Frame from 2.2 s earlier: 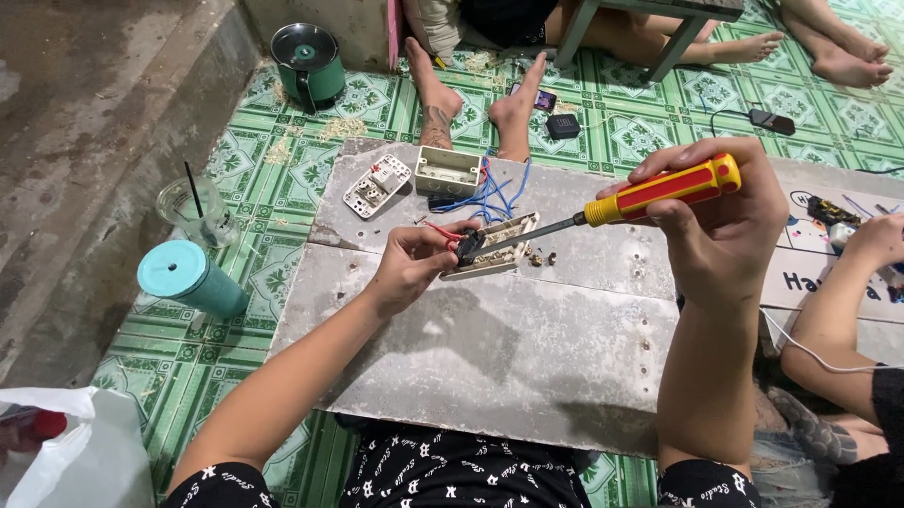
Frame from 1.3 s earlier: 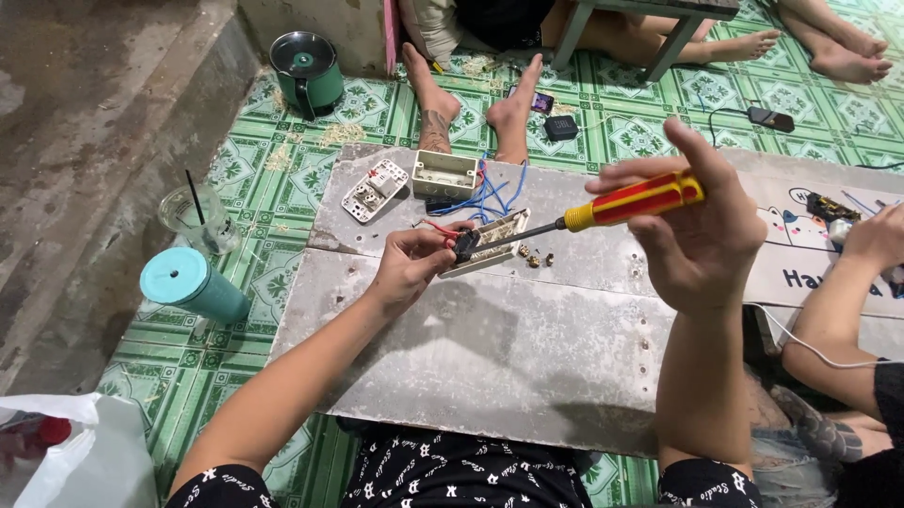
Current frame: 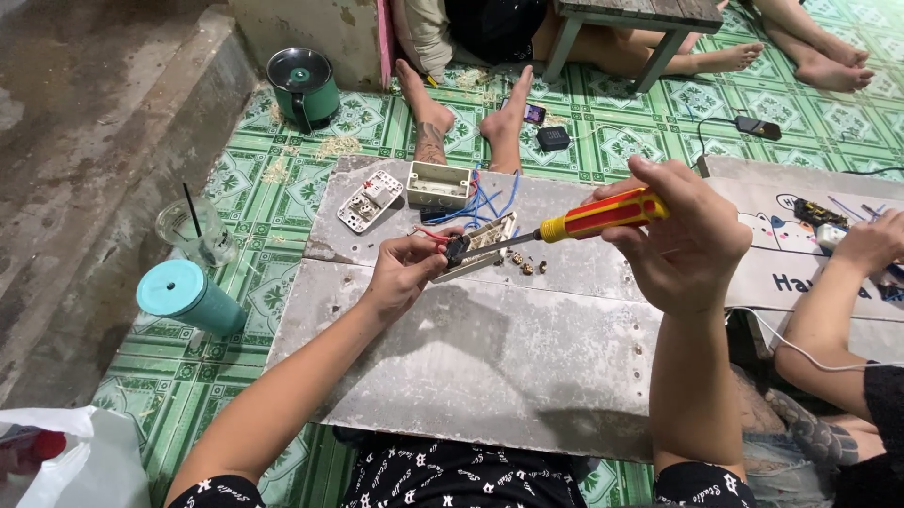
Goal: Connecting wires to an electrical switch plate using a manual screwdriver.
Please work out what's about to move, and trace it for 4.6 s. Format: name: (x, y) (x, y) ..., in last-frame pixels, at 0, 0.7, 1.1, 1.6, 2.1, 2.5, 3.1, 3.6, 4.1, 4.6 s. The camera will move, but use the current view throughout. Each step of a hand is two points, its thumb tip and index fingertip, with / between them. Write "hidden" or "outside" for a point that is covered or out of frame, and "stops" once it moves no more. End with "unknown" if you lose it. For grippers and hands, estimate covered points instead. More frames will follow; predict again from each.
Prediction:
red and yellow screwdriver: (562, 227) (564, 229) (565, 234) (557, 228) (559, 229) (554, 232) (558, 238) (557, 242) stops
right hand: (608, 228)/(639, 162) (601, 229)/(632, 174) (604, 250)/(626, 180) (628, 228)/(639, 171) (616, 226)/(631, 166) (610, 236)/(623, 174) (600, 250)/(617, 197) (600, 243)/(614, 205) (585, 257)/(603, 199) (588, 248)/(602, 202)

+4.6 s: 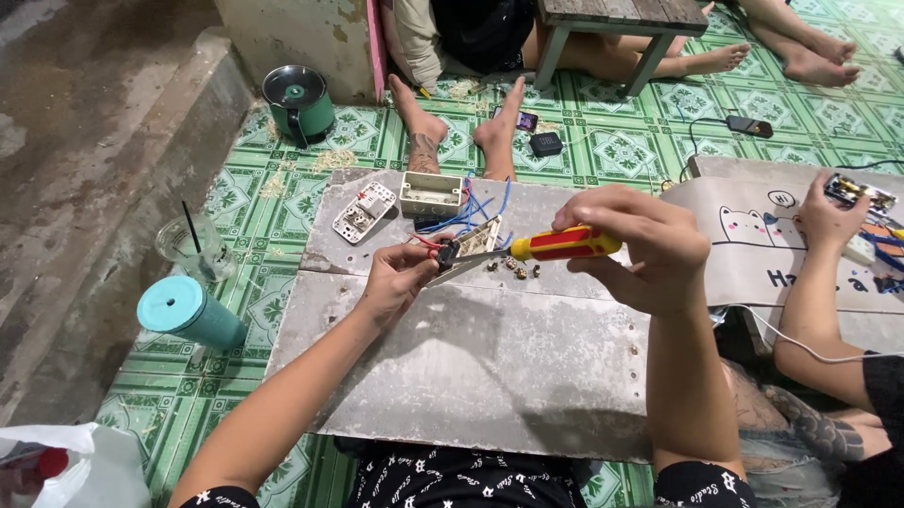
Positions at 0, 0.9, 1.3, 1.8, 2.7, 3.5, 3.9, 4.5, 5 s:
right hand: (568, 251)/(577, 205) (572, 254)/(583, 205) (563, 254)/(579, 189) (560, 250)/(576, 179) (561, 251)/(576, 198) (557, 250)/(573, 189) (560, 254)/(577, 211) (564, 245)/(580, 199) (567, 241)/(581, 188)

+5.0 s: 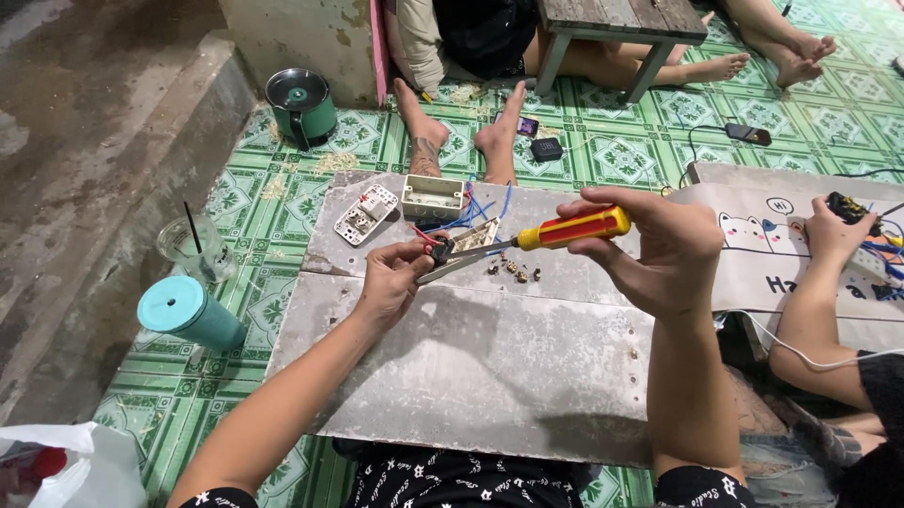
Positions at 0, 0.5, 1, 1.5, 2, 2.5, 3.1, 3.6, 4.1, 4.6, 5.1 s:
red and yellow screwdriver: (537, 237) (531, 232) (537, 231) (537, 233) (541, 225) (605, 233) (587, 240) (508, 259) (484, 270) (478, 272) (504, 257)
cream switch plate with black module and red wire: (459, 250) (458, 246) (459, 249) (459, 248) (465, 249) (473, 260) (486, 275) (481, 281) (474, 280) (465, 276) (467, 269)
left hand: (435, 256)/(429, 241) (431, 253)/(428, 240) (435, 255)/(431, 240) (433, 252)/(430, 237) (436, 255)/(435, 242) (449, 269)/(450, 259) (468, 288)/(466, 271) (468, 288)/(468, 273) (466, 284)/(467, 271) (463, 280)/(463, 267) (457, 275)/(456, 263)
right hand: (571, 244)/(585, 192) (566, 237)/(582, 168) (567, 242)/(587, 183) (568, 239)/(588, 196) (574, 224)/(601, 172) (659, 213)/(674, 157) (542, 227)/(538, 218) (493, 274)/(494, 268) (484, 288)/(490, 279) (481, 287)/(484, 283) (491, 277)/(488, 262)

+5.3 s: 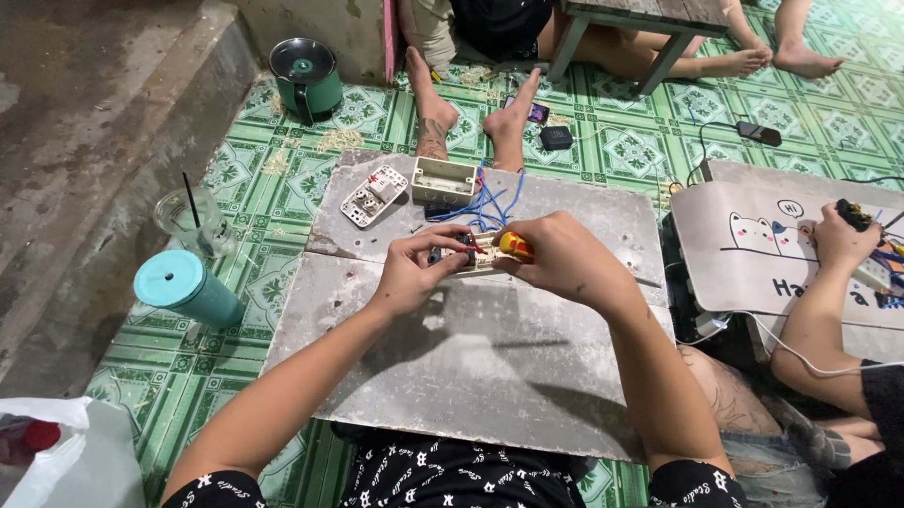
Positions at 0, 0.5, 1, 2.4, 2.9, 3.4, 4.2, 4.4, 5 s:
red and yellow screwdriver: (516, 246) (506, 249) (584, 224) (577, 240) stops
cream switch plate with black module and red wire: (476, 254) (473, 258) (497, 317) (493, 338) stops
left hand: (467, 261)/(468, 247) (469, 264)/(470, 251) (486, 313)/(490, 307) (416, 268)/(411, 279) (436, 245)/(456, 238) (416, 252)/(438, 232) (417, 251)/(452, 243) (419, 237)/(446, 223) (414, 234)/(441, 221)
right hand: (503, 266)/(499, 249) (494, 268)/(491, 250) (538, 200)/(542, 188) (583, 184)/(575, 207) (563, 196)/(558, 221) (535, 190)/(540, 190) (493, 234)/(494, 228) (488, 232)/(489, 226) (487, 229)/(489, 225)

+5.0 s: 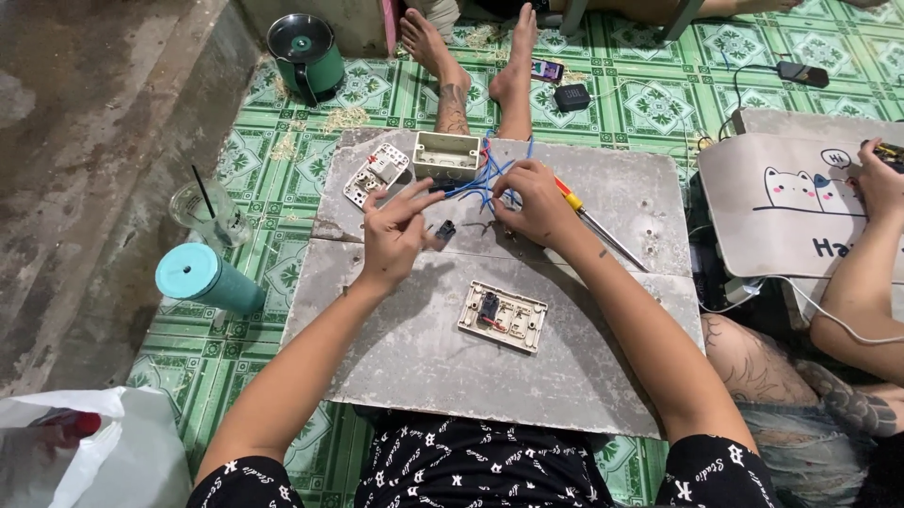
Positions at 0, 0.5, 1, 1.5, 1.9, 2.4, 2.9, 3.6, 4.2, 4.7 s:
short blue wire: hidden hidden hidden hidden (479, 198) (487, 241) stops
left hand: (414, 214)/(440, 199) (412, 216)/(442, 211) (416, 227)/(449, 209) (425, 221)/(453, 242) (447, 223)/(461, 208) (478, 248)/(487, 239) (479, 244)/(484, 232) (483, 254)/(481, 248) (484, 256)/(486, 250) (483, 249)/(488, 244)
right hand: (493, 203)/(495, 199) (498, 198)/(505, 200) (538, 171)/(535, 211) (485, 206)/(489, 201) (479, 200)/(481, 195) (491, 244)/(494, 237) (491, 243)/(491, 240) (490, 250)/(487, 250) stops

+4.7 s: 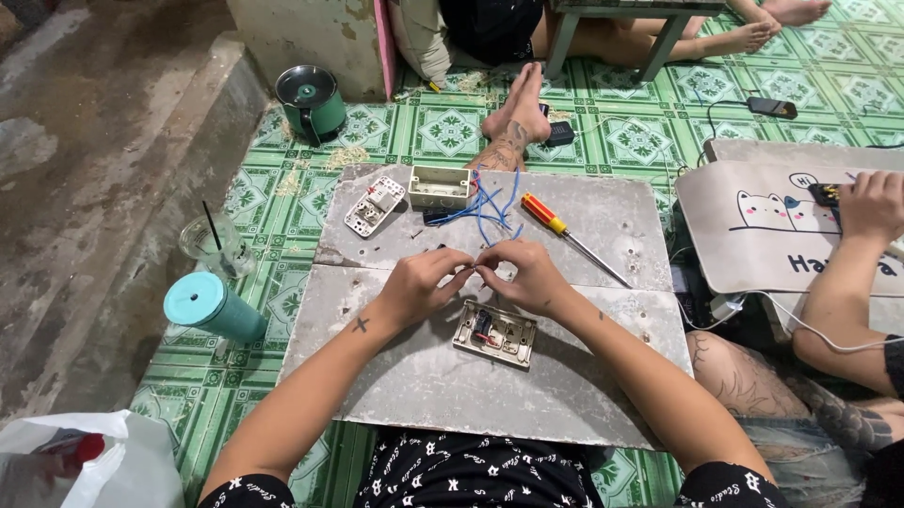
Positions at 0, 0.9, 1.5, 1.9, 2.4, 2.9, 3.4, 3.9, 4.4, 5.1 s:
short blue wire: (473, 265) (472, 267) (479, 262) (476, 269) (470, 277) (472, 270) (477, 290) (479, 307) (476, 311) hidden
left hand: (471, 269)/(476, 264) (466, 271)/(472, 268) (470, 285)/(477, 256) (470, 273)/(474, 268) (471, 282)/(469, 284) (469, 287)/(473, 273) (469, 284)/(478, 281) (468, 312)/(471, 311) (468, 320)/(466, 313) (487, 319)/(482, 308)
right hand: (479, 270)/(475, 266) (480, 267)/(476, 268) (482, 270)/(481, 267) (479, 269)/(476, 266) (481, 272)/(476, 278) (483, 267)/(475, 269) (485, 287)/(481, 292) (489, 307)/(486, 307) (491, 310)/(484, 312) (492, 314)/(485, 308)

